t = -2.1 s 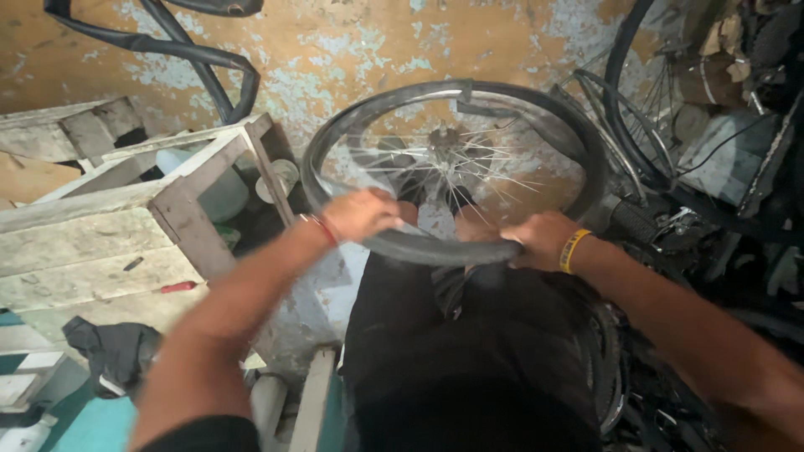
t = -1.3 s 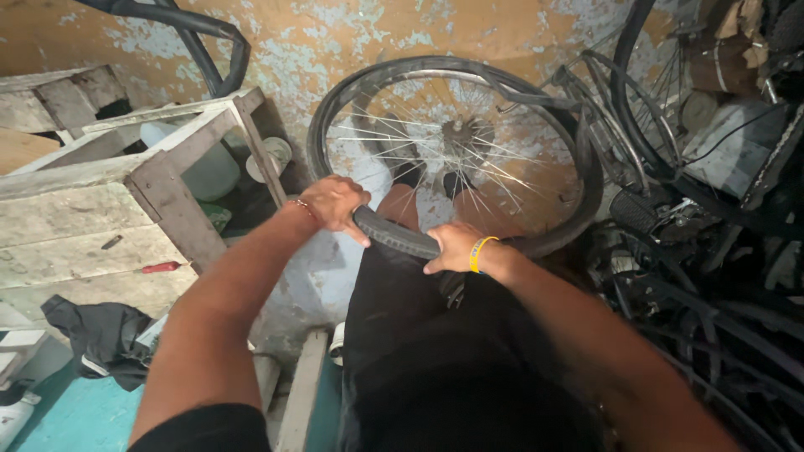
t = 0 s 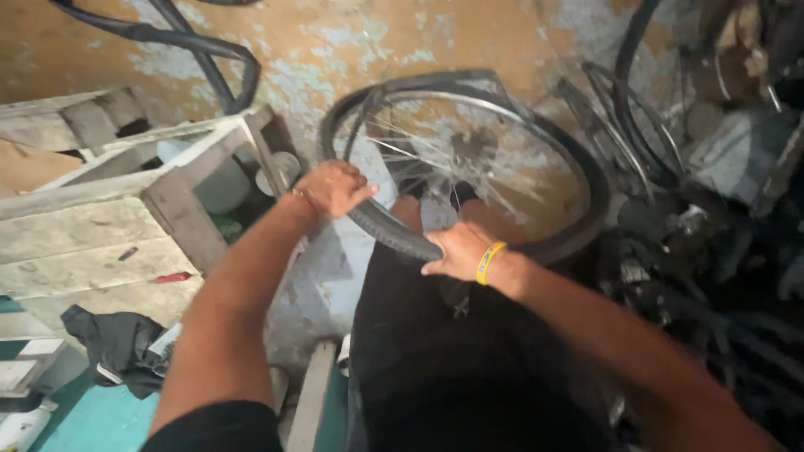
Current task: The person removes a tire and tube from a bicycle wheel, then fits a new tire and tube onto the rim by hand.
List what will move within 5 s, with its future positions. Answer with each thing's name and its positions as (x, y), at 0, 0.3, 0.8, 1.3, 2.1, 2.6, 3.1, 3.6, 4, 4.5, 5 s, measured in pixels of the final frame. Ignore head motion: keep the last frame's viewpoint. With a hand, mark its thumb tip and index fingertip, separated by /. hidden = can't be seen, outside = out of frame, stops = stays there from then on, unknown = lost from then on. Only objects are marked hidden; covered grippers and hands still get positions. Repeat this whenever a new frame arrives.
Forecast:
spoked bicycle wheel with black tire and inner tube: (465, 163) (449, 170) (443, 170) (446, 170) (444, 178) (444, 176) (450, 180) (447, 183) (458, 188) (464, 187) (479, 183)
left hand: (376, 195)/(357, 198) (428, 246)/(398, 250) (406, 244)/(397, 239) (413, 282)/(391, 264) (478, 292)/(456, 267) (374, 226)/(358, 228) (380, 253)/(368, 242) (451, 297)/(444, 260) (409, 292)/(396, 266) (403, 268)/(385, 242) (408, 194)/(404, 207)
right hand: (426, 274)/(440, 253) (498, 276)/(504, 248) (499, 288)/(499, 254) (435, 296)/(443, 266) (476, 294)/(468, 255) (402, 246)/(412, 247) (402, 287)/(414, 265) (493, 292)/(494, 268) (444, 303)/(452, 278) (496, 297)/(489, 268) (506, 270)/(512, 240)

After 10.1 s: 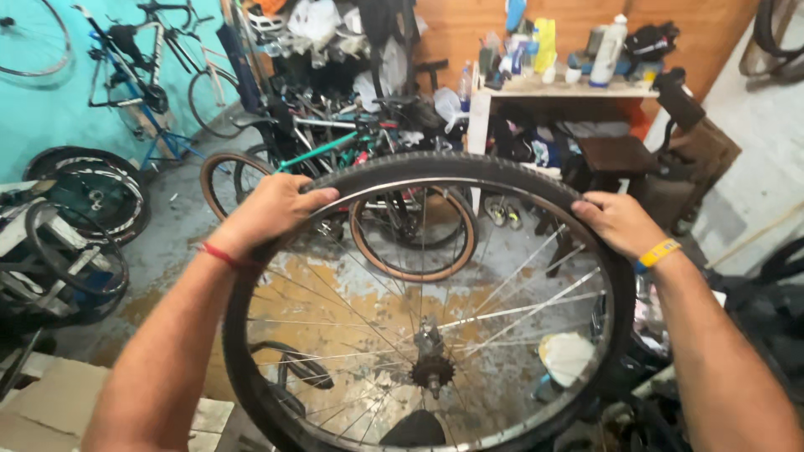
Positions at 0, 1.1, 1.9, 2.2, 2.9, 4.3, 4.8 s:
spoked bicycle wheel with black tire and inner tube: (428, 333) (425, 330) (421, 328) (420, 331) (428, 320) (491, 323) (424, 342)
left hand: (334, 193)/(306, 212) (266, 231)/(251, 256) (226, 291)/(247, 315) (226, 296)/(248, 318) (269, 288)/(245, 268) (360, 388)/(353, 391) (410, 197)/(372, 153)
right hand: (575, 206)/(585, 221) (610, 235)/(609, 257) (611, 267)/(593, 288) (617, 275)/(591, 291) (620, 269)/(605, 285) (519, 177)/(557, 159) (412, 205)/(436, 168)

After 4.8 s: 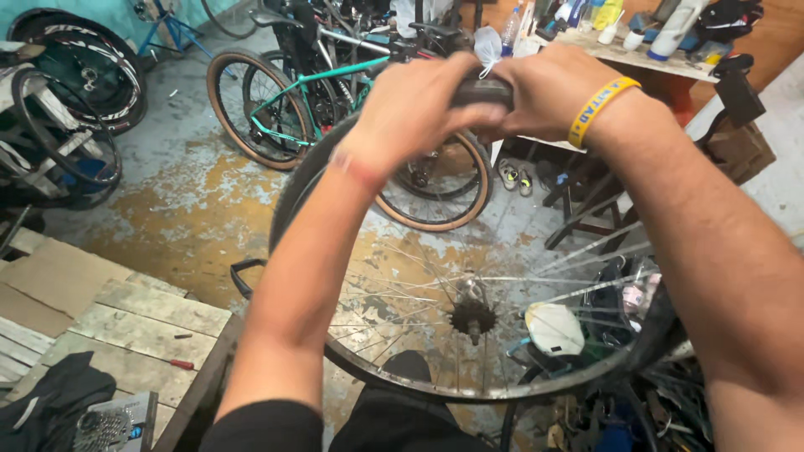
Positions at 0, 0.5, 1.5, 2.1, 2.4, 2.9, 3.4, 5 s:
spoked bicycle wheel with black tire and inner tube: (471, 286) (475, 265) (474, 267) (476, 272) (492, 273) (470, 271) (482, 278) (514, 285)
left hand: (495, 126)/(461, 65) (477, 84)/(428, 82) (546, 118)/(488, 80) (548, 118)/(496, 78) (527, 118)/(497, 73) (508, 114)/(460, 85) (504, 115)/(460, 86) unknown
right hand: (485, 138)/(520, 100) (563, 119)/(587, 96) (609, 158)/(607, 156) (639, 212)/(643, 204) (679, 222)/(678, 212) (645, 269)/(641, 254) (670, 267)/(679, 261) outside/(757, 138)

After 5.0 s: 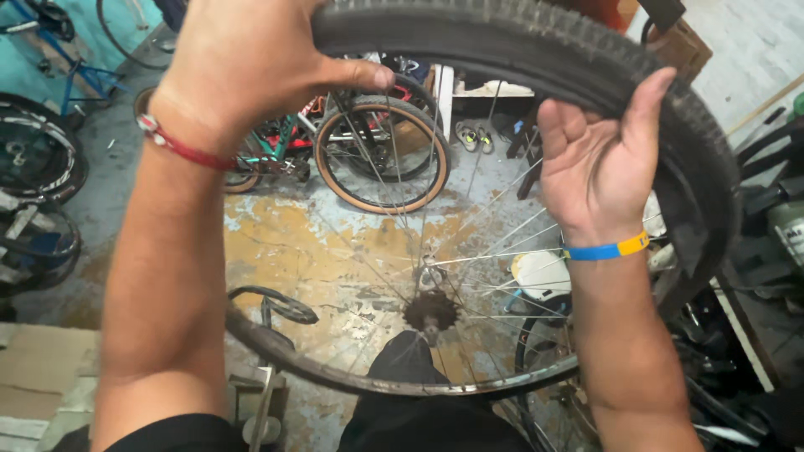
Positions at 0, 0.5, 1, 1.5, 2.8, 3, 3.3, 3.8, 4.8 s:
spoked bicycle wheel with black tire and inner tube: (433, 257) (428, 261) (430, 273) (431, 273) (437, 269) (430, 269) (428, 270) (412, 262) (421, 253)
right hand: (669, 86)/(610, 53) (635, 88)/(561, 64) (594, 83)/(541, 84) (559, 95)/(548, 101) (443, 65)/(474, 58) (435, 61)/(469, 70) (455, 41)/(481, 73) (600, 41)/(568, 41) (594, 160)/(592, 155)

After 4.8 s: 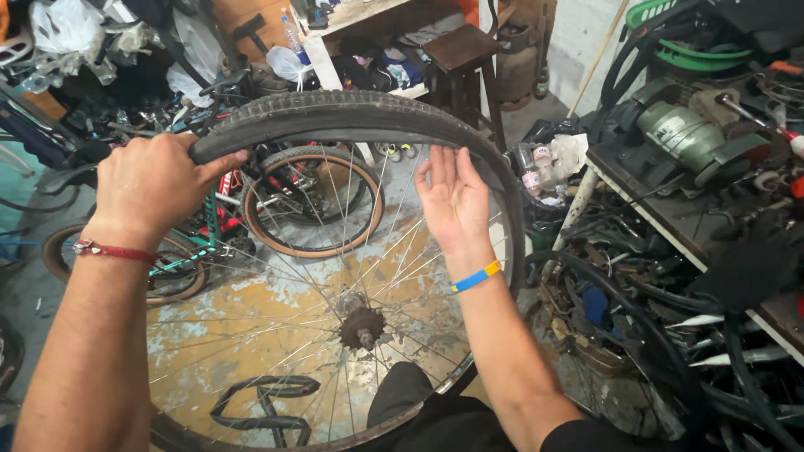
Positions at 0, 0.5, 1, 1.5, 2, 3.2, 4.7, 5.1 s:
spoked bicycle wheel with black tire and inner tube: (345, 301) (333, 299) (373, 244) (380, 262) (395, 314) (413, 315) (426, 305) (413, 279)
left hand: (244, 157)/(192, 168) (209, 164)/(161, 181) (262, 326)/(231, 315) (364, 204)/(386, 219) (402, 282)/(411, 294) (407, 331)/(410, 345) (412, 289)/(419, 298) (400, 352)/(381, 333)
right hand: (461, 151)/(458, 148) (452, 142)/(445, 138) (339, 124)/(352, 128) (355, 241)/(360, 238) (404, 285)/(415, 294) (402, 325)/(408, 324) (412, 364)/(420, 364) (419, 271)/(428, 276)

